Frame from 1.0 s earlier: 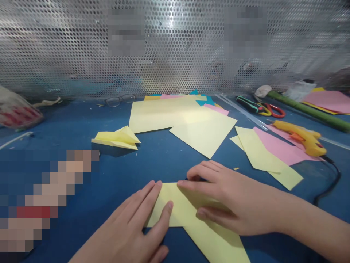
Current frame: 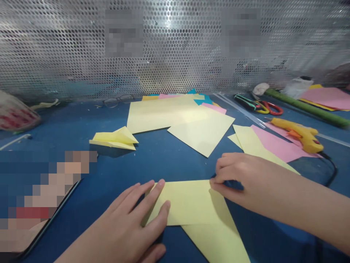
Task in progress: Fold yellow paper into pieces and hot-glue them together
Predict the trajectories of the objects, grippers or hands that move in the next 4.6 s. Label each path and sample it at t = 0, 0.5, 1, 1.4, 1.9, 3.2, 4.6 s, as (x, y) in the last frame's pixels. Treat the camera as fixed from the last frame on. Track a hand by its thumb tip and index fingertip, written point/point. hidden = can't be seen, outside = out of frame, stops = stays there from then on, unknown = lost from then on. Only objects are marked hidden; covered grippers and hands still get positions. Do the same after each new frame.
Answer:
yellow paper sheet: (197, 216) (189, 226) (190, 228) (191, 228) (190, 228) (191, 231) (194, 209)
left hand: (150, 233)/(167, 207) (157, 218)/(163, 212) (152, 215)/(165, 214) (146, 215)/(165, 198) (153, 217)/(162, 212) (163, 212)/(142, 237) (154, 200)/(138, 197)

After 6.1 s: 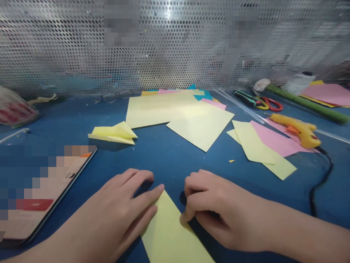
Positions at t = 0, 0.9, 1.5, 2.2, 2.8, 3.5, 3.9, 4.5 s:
yellow paper sheet: (171, 235) (184, 244) (188, 240) (189, 238) (191, 232) (194, 219) (198, 219) (192, 222)
left hand: (148, 200)/(165, 189) (159, 221)/(184, 214) (162, 219)/(148, 235) (159, 213)/(145, 232) (154, 231)/(186, 218) (162, 238)/(198, 233) (164, 231)/(190, 205) (169, 236)/(210, 241)
right hand: (195, 209)/(184, 227) (209, 212)/(200, 246) (192, 241)/(196, 223) (189, 208)/(192, 219) outside/(190, 209) (217, 261)/(188, 169) (204, 199)/(189, 172) (198, 188)/(195, 196)

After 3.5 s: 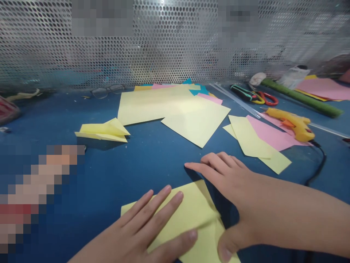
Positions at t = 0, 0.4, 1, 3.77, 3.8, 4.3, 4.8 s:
yellow paper sheet: (190, 218) (193, 219) (188, 222) (178, 224) (178, 224) (181, 222) (185, 219)
left hand: (156, 238)/(194, 233) (158, 233)/(185, 205) (164, 237)/(206, 242) unknown
right hand: (214, 260)/(184, 167) (200, 197)/(185, 170) (193, 187)/(191, 194) (217, 184)/(216, 198) (217, 184)/(216, 198) (215, 180)/(209, 191) (215, 166)/(210, 173)

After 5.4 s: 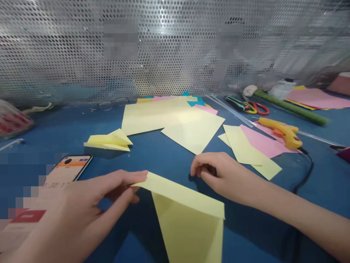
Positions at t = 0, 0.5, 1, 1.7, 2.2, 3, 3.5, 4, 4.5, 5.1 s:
yellow paper sheet: (186, 216) (158, 230) (187, 222) (186, 223) (150, 180) (193, 231) (186, 222) (183, 222) stops
left hand: (142, 195)/(149, 183) (151, 224)/(119, 253) (140, 210)/(160, 189) (147, 203)/(136, 222) unknown
right hand: (203, 173)/(194, 178) (179, 230)/(169, 223) (179, 188)/(172, 177) (186, 216)/(176, 173) (201, 167)/(169, 167) (187, 223)/(168, 169) (187, 178)/(184, 181) (192, 180)/(189, 185) (191, 185)/(187, 191) (192, 186)/(190, 191)

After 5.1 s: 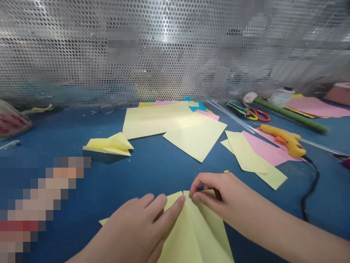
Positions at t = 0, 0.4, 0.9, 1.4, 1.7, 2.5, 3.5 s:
yellow paper sheet: (186, 232) (186, 234) (188, 233) (185, 229) (187, 231) (188, 228) (186, 217)
left hand: (151, 225)/(179, 204) (147, 231)/(185, 212) (172, 260)/(187, 210) (169, 240)/(185, 206) (180, 253)/(187, 199) (167, 258)/(187, 204) (162, 258)/(186, 197)
right hand: (197, 195)/(194, 201) (200, 195)/(197, 201) (196, 198)/(191, 190) (203, 202)/(186, 182) (206, 202)/(191, 186) (201, 199)/(193, 161) (205, 199)/(194, 150)

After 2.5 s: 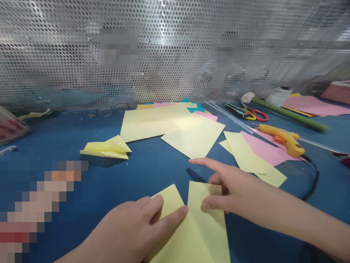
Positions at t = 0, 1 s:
yellow paper sheet: (186, 232) (185, 221)
left hand: outside/(185, 207) outside/(184, 200)
right hand: (200, 202)/(191, 163) (204, 202)/(192, 152)

